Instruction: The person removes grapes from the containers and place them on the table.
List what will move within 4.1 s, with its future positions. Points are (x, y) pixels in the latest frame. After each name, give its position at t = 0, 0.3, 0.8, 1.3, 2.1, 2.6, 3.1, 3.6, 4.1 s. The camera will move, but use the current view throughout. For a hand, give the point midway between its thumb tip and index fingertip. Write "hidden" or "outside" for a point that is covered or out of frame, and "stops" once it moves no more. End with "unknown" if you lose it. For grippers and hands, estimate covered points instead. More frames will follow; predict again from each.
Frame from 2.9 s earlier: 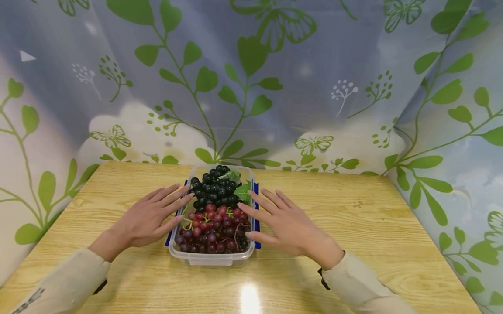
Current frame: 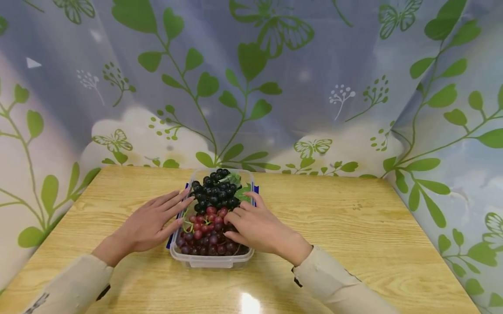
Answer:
dark red grape bunch: (215, 242) (215, 241) (221, 234) (237, 219) (279, 197) (291, 216) (280, 230) (275, 225) (272, 223)
right hand: (228, 225) (226, 221) (226, 211) (239, 190) (284, 175) (291, 194) (279, 204) (275, 194) (271, 194)

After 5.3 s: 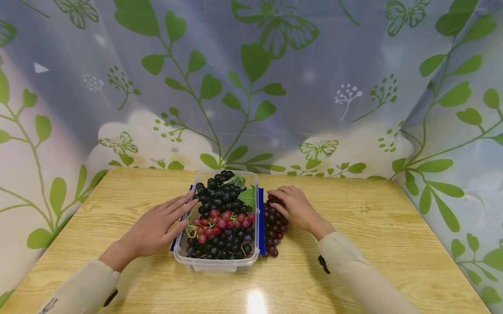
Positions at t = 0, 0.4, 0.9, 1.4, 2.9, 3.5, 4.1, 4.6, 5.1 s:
right hand: (269, 196) (269, 196) (267, 194) (251, 197) (220, 221) (222, 219) (223, 220) (225, 217) (224, 213)

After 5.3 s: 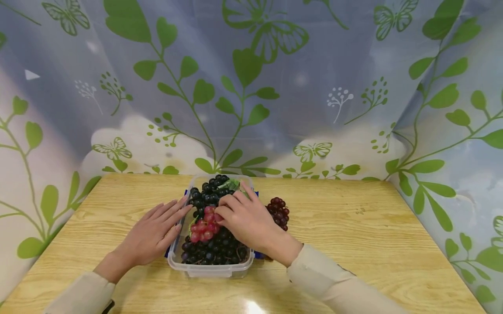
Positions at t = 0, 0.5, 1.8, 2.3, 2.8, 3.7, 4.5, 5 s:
light red grape bunch: (207, 225) (232, 210) (287, 240) (290, 231) stops
right hand: (220, 213) (244, 199) (297, 228) (295, 221) (294, 222) (294, 220) (280, 216) (257, 217)

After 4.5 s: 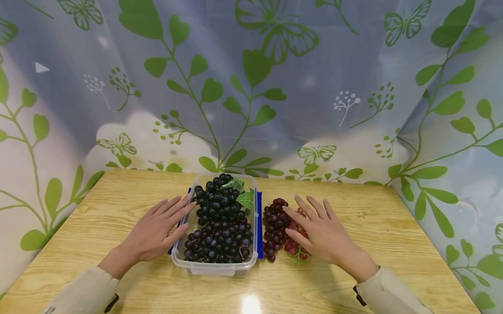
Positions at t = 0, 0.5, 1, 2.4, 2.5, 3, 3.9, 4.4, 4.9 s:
right hand: (284, 216) (261, 217) (236, 224) (216, 237) (216, 237) (220, 237) (223, 234) (224, 232) (225, 230)

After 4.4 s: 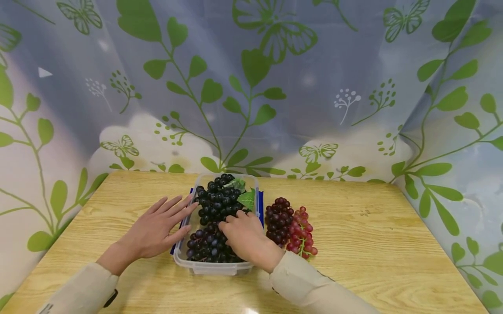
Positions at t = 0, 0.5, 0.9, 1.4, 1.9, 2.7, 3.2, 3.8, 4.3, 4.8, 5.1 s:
dark purple grape bunch: (212, 242) (211, 241) (211, 242) (212, 241) (213, 235) (231, 215) (282, 201) (327, 204) (338, 218) (335, 232) (325, 232)
right hand: (225, 232) (227, 230) (226, 230) (229, 228) (226, 221) (247, 201) (286, 188) (329, 191) (339, 204) (335, 215) (329, 213)

